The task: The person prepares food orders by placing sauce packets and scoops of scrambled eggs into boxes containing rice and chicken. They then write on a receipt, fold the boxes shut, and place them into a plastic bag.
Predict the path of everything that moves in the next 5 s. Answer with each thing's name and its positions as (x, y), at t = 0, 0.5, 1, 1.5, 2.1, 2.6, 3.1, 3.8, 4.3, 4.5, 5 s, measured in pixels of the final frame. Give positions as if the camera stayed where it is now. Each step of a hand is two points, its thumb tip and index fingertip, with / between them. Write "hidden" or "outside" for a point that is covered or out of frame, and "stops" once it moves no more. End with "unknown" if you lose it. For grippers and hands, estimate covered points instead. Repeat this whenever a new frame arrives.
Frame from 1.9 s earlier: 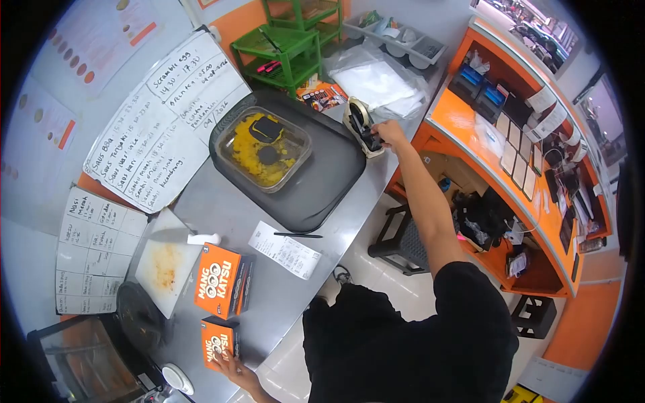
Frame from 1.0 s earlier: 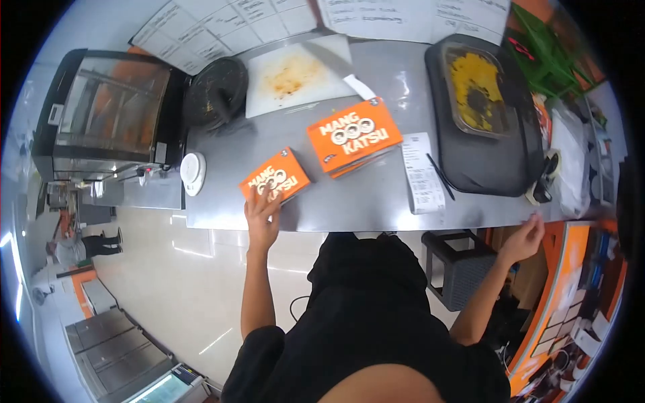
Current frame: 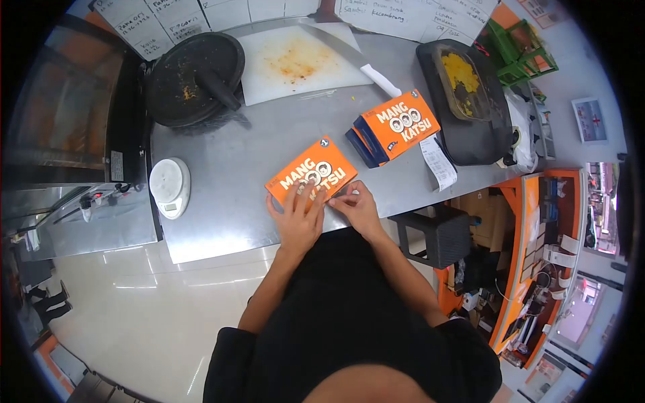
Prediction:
orange Mang Katsu food box: (311, 176) (312, 173) (362, 129) (415, 105) stops
clear plastic bag: hidden hidden hidden hidden (519, 129) (517, 130) (564, 154) (550, 193) (440, 258) (394, 298) (429, 260)
left hand: (320, 204)/(323, 189) (329, 195)/(324, 179) (373, 168)/(367, 103) (423, 142)/(421, 88) (543, 148)/(544, 140) (518, 156)/(519, 144) (522, 161)/(521, 145) (535, 152)/(545, 168) (427, 273)/(423, 273) (402, 284)/(394, 281) (424, 244)/(419, 241)
right hand: (330, 198)/(346, 191) (336, 201)/(345, 197) (463, 186)/(464, 186) (523, 155)/(524, 154) (519, 146)/(517, 144) (517, 140)/(516, 137) (570, 162)/(567, 159) (567, 227)/(567, 222) (480, 179)/(482, 173) (451, 187)/(451, 181) (443, 248)/(439, 236)

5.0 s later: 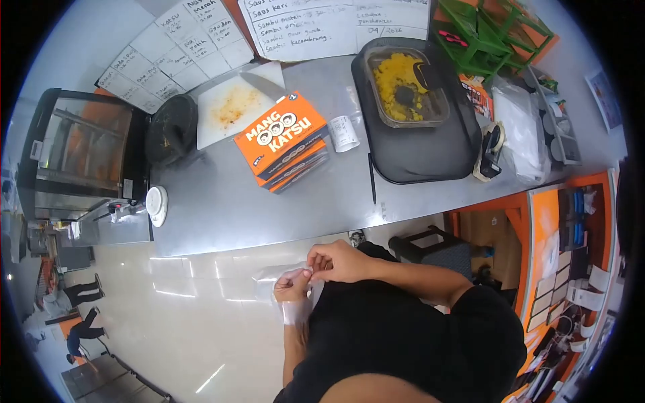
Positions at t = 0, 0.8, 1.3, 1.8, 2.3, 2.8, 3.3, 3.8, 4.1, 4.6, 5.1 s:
clear plastic bag: (290, 285) (277, 272) (277, 249) (250, 264) (254, 275) (260, 266) (280, 244) (284, 240) (275, 227) (258, 227) (255, 227)
left hand: (306, 271)/(302, 267) (286, 263)/(285, 263) (225, 265)/(218, 267) (237, 282)/(233, 280) (228, 276)/(222, 263) (227, 259)/(230, 253) (242, 263)/(243, 241) (245, 239)/(245, 219) (247, 248)/(250, 236) (235, 246)/(223, 209) (219, 238)/(225, 215)
right hand: (313, 277)/(311, 264) (291, 273)/(290, 267) (340, 217)/(338, 218) (287, 255)/(289, 244) (285, 262)/(282, 244) (309, 258)/(301, 236) (308, 235)/(316, 204) (327, 225)/(319, 225) (309, 217)/(304, 198) (297, 223)/(296, 208) (288, 156)/(248, 122)

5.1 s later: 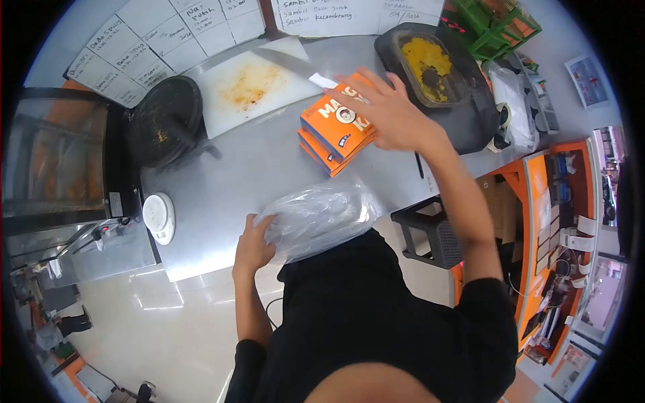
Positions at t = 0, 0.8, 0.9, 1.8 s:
orange Mang Katsu food box: (348, 114) (289, 219) stops
clear plastic bag: (321, 219) (294, 225) stops
left hand: (269, 241)/(271, 213) (264, 243)/(261, 205) (258, 237)/(249, 197) (238, 249)/(226, 208)
right hand: (375, 135)/(336, 95) (298, 241)/(272, 194) (298, 234)/(269, 196) (355, 142)/(315, 110)

